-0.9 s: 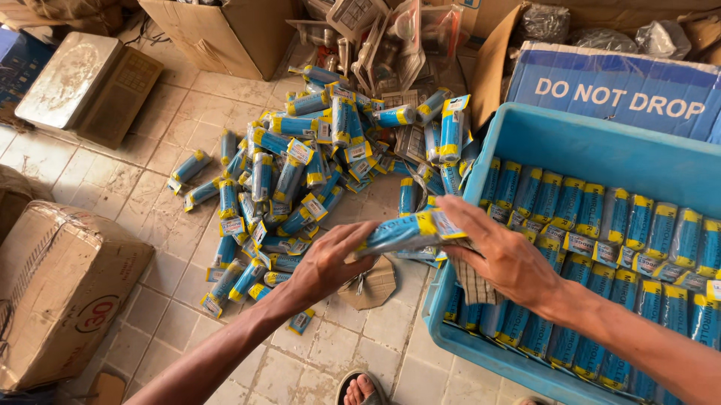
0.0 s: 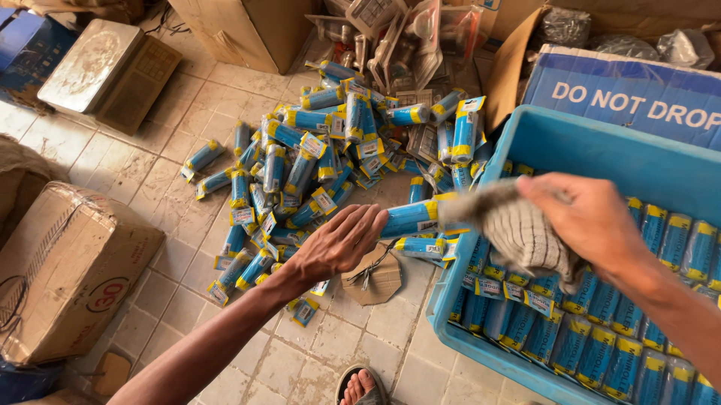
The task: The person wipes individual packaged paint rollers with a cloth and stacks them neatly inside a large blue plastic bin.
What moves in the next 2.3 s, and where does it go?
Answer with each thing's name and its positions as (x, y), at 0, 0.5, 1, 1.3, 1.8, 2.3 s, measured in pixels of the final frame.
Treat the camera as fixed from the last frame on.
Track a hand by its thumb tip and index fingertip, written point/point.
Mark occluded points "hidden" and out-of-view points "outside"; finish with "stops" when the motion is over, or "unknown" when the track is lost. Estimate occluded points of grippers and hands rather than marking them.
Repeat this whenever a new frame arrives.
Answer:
blue and yellow packaged paint roller: (415, 217) (402, 212) (406, 214) (417, 207) (413, 215) (398, 213)
grey striped cloth: (520, 231) (471, 209) (452, 204) (423, 223) (454, 206) (505, 223)
left hand: (379, 233)/(384, 214) (375, 228)/(388, 211) (376, 232)/(386, 215) (373, 240)/(380, 228) (380, 240)/(390, 221) (363, 239)/(367, 218)
right hand: (523, 188)/(519, 192) (457, 228)/(431, 211) (482, 213)/(460, 189) (420, 250)/(389, 236) (481, 223)/(456, 200) (542, 229)/(510, 199)

